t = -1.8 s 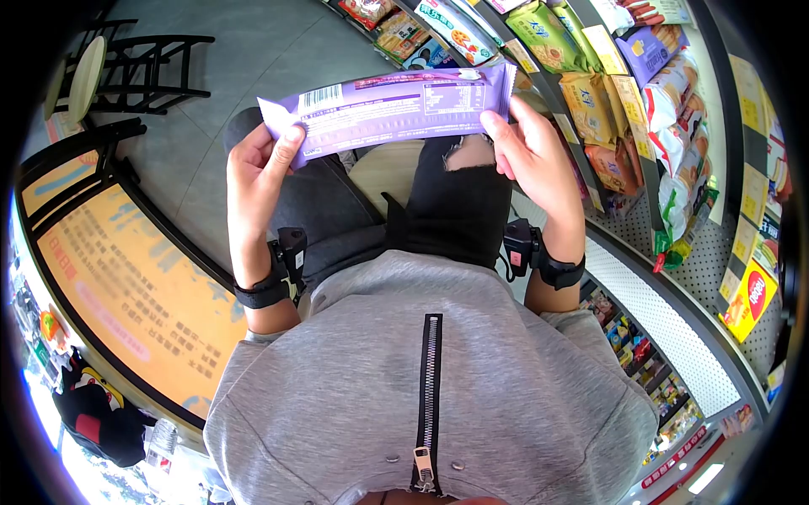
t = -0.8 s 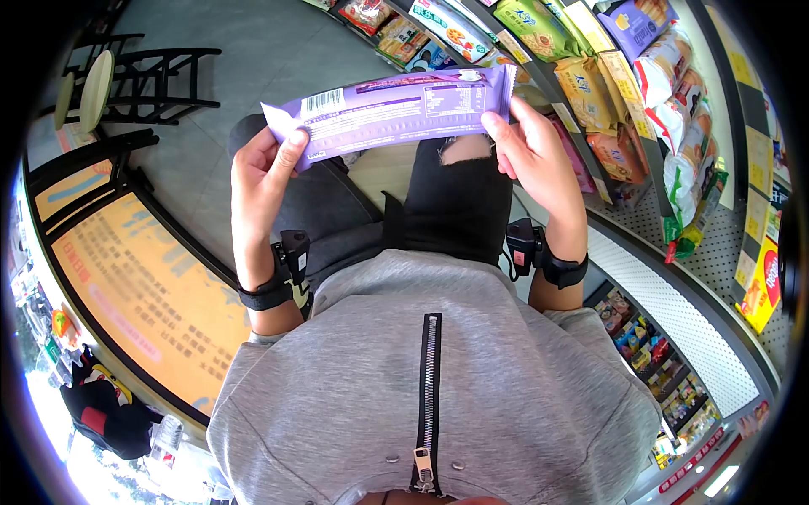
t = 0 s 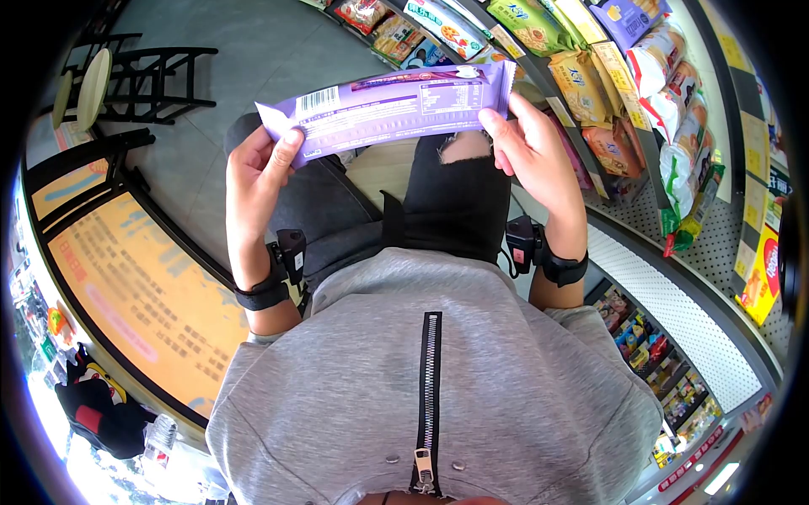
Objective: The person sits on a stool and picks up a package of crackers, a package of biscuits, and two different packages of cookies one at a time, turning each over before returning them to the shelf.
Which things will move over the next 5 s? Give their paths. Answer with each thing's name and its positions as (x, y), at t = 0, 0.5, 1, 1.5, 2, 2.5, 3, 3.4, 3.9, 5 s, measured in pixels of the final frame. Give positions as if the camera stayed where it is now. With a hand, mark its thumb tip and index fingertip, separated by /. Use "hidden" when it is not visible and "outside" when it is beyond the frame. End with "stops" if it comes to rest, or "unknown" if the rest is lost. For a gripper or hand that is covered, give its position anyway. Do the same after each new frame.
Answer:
purple Franzzi cookie package: (387, 107) (415, 110) (391, 130) (382, 106) (371, 88) (363, 89) (363, 99) (379, 105) (399, 117) (383, 112)
left hand: (300, 133)/(300, 136) (324, 134)/(323, 142) (295, 123)/(311, 134) (283, 115)/(298, 108) (310, 135)/(280, 84) (299, 131)/(276, 88) (295, 138)/(285, 103) (300, 139)/(297, 122) (314, 128)/(323, 132) (305, 127)/(316, 131)
right hand: (483, 115)/(495, 130) (497, 119)/(503, 128) (479, 135)/(494, 146) (482, 105)/(473, 67) (470, 121)/(474, 53) (472, 108)/(465, 57) (470, 115)/(457, 74) (474, 116)/(468, 94) (492, 102)/(487, 110) (477, 100)/(478, 75)

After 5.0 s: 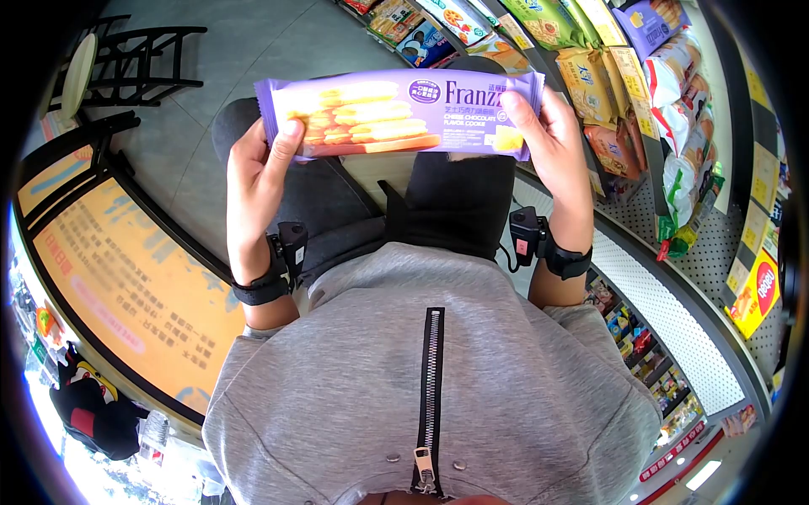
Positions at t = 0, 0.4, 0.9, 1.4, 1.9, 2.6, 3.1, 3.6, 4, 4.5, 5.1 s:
purple Franzzi cookie package: (399, 114) (403, 121) (516, 24) (684, 67) (646, 11) (664, 26) stops
cream Franzzi cookie package: outside outside outside outside outside outside outside outside (487, 54) (416, 77) (389, 70)
left hand: (302, 121)/(313, 124) (282, 121)/(316, 128) (266, 130)/(306, 98) (274, 140)/(307, 103) unknown
right hand: (500, 104)/(499, 74) (473, 169)/(463, 93) (607, 88)/(588, 44) (698, 74)/(712, 80) (629, 7)/(667, 16) outside outside (678, 6)/(687, 12) (502, 72)/(496, 45) (482, 76)/(443, 67) (575, 56)/(514, 23)

